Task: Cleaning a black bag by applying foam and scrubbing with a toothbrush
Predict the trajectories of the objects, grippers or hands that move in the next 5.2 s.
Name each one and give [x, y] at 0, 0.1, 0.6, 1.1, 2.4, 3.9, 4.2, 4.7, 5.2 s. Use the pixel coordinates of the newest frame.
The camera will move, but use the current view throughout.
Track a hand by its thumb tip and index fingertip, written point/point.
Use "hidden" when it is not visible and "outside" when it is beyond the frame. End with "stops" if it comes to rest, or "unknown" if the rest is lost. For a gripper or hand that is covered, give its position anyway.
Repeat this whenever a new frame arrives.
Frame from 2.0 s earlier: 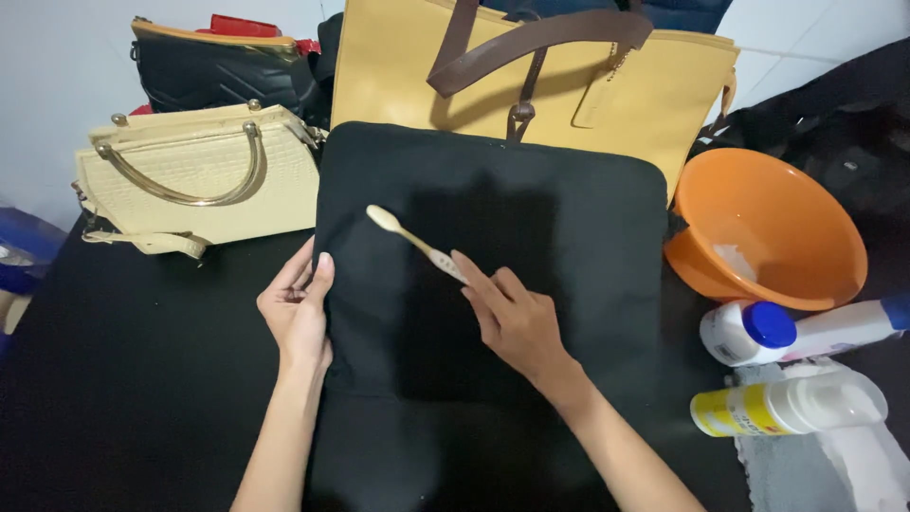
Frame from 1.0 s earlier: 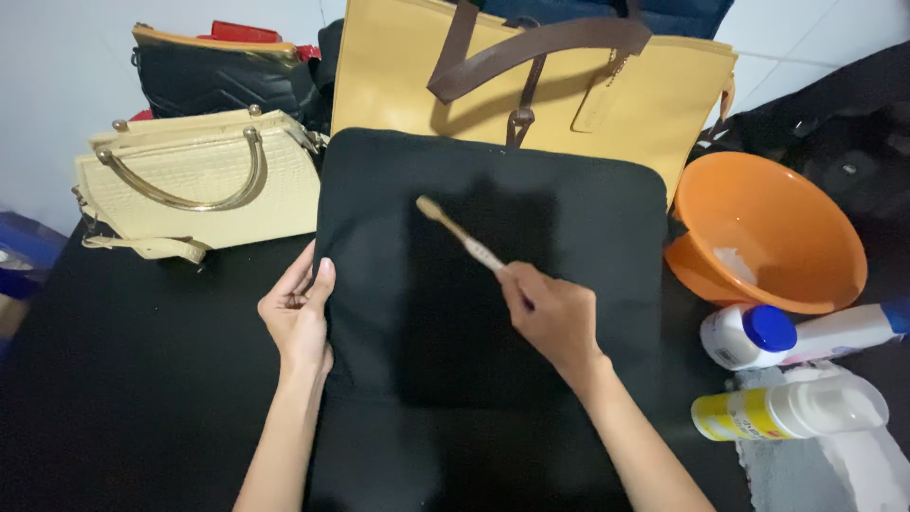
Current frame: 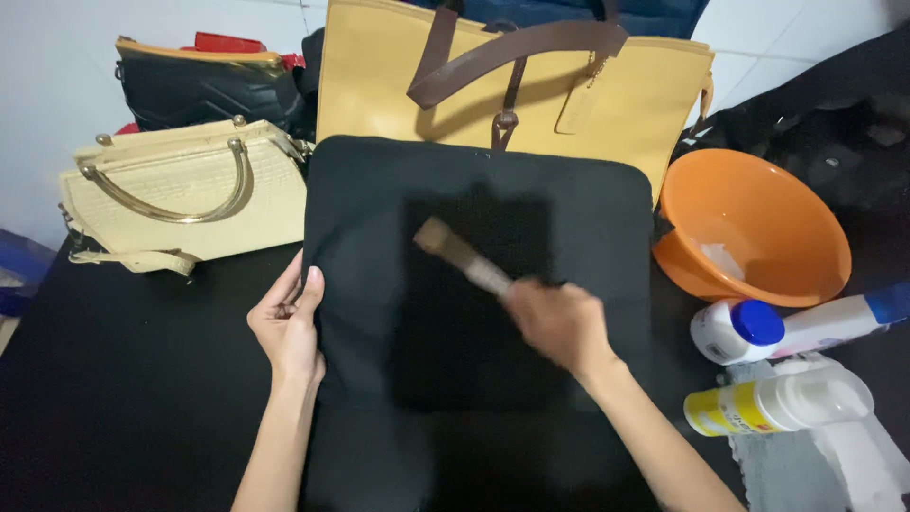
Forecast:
cream toothbrush: [476, 266] [494, 243] [474, 264] [497, 271] [477, 209] [483, 259] [472, 209] [466, 225] [441, 225]
flat black fabric bag: [479, 280] [479, 278] [489, 286] [466, 302] [472, 310] [473, 311] stops
left hand: [316, 267]/[301, 249] [317, 267]/[303, 250] [325, 261]/[317, 248] [309, 239]/[318, 276] [320, 247]/[326, 289] stops
right hand: [523, 281]/[542, 296] [531, 282]/[539, 294] [521, 284]/[519, 286] [563, 291]/[547, 287] [509, 248]/[481, 219] [509, 272]/[511, 275] [498, 228]/[490, 220] [458, 281]/[469, 218] [453, 285]/[469, 217]

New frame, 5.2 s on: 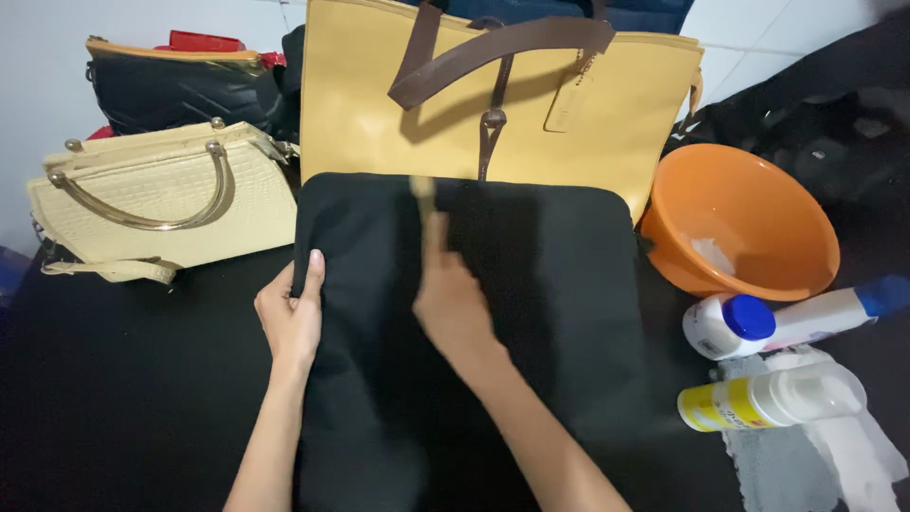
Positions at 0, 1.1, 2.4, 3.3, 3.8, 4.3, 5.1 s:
cream toothbrush: [429, 228] [559, 210] [535, 176] [550, 173] [482, 195] [479, 246] [466, 265]
right hand: [443, 288]/[458, 218] [551, 250]/[556, 210] [542, 206]/[538, 198] [580, 199]/[559, 183] [494, 205]/[474, 202] [481, 246]/[468, 242] [481, 259]/[462, 259]

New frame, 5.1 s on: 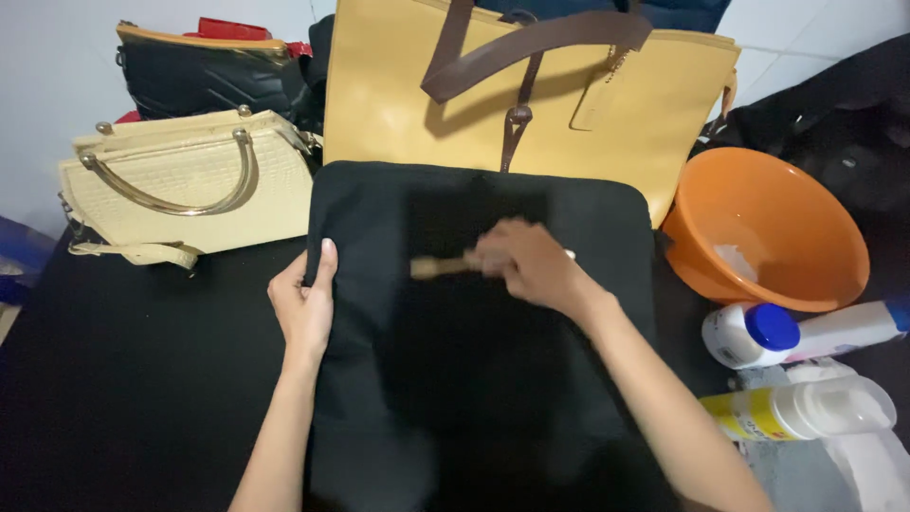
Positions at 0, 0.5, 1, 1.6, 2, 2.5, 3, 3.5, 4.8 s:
cream toothbrush: [483, 262] [427, 206] [506, 214] [441, 219] [461, 220] [521, 230] [453, 229] [526, 235] [480, 226]
right hand: [499, 256]/[480, 255] [444, 238]/[439, 198] [482, 249]/[497, 196] [448, 267]/[461, 207] [462, 270]/[469, 207] [502, 271]/[525, 216] [466, 268]/[467, 210] [504, 291]/[528, 217] [498, 251]/[473, 210]

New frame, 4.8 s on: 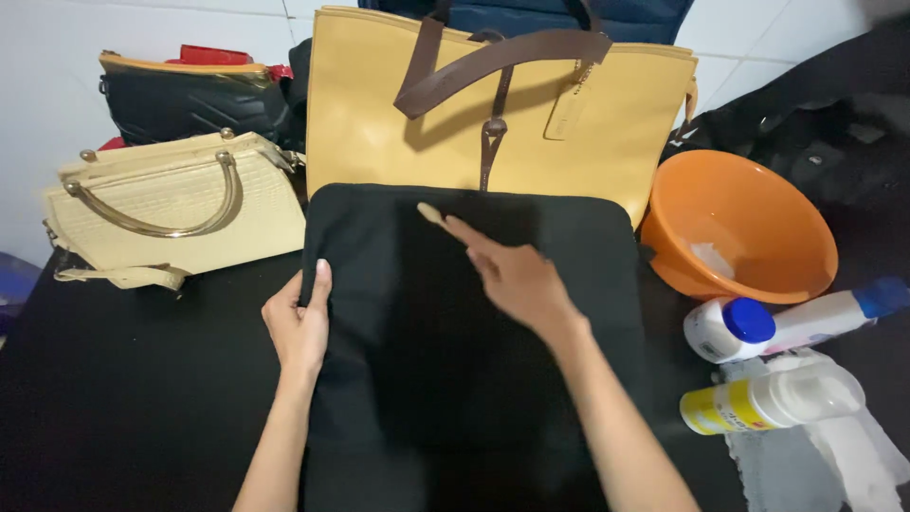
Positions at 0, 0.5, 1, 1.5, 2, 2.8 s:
cream toothbrush: [462, 235] [489, 264] [512, 266] [477, 268] [470, 248] [462, 248]
right hand: [480, 258]/[455, 220] [500, 279]/[476, 256] [520, 275]/[494, 248] [485, 272]/[446, 253] [483, 259]/[442, 242] [475, 257]/[432, 235]

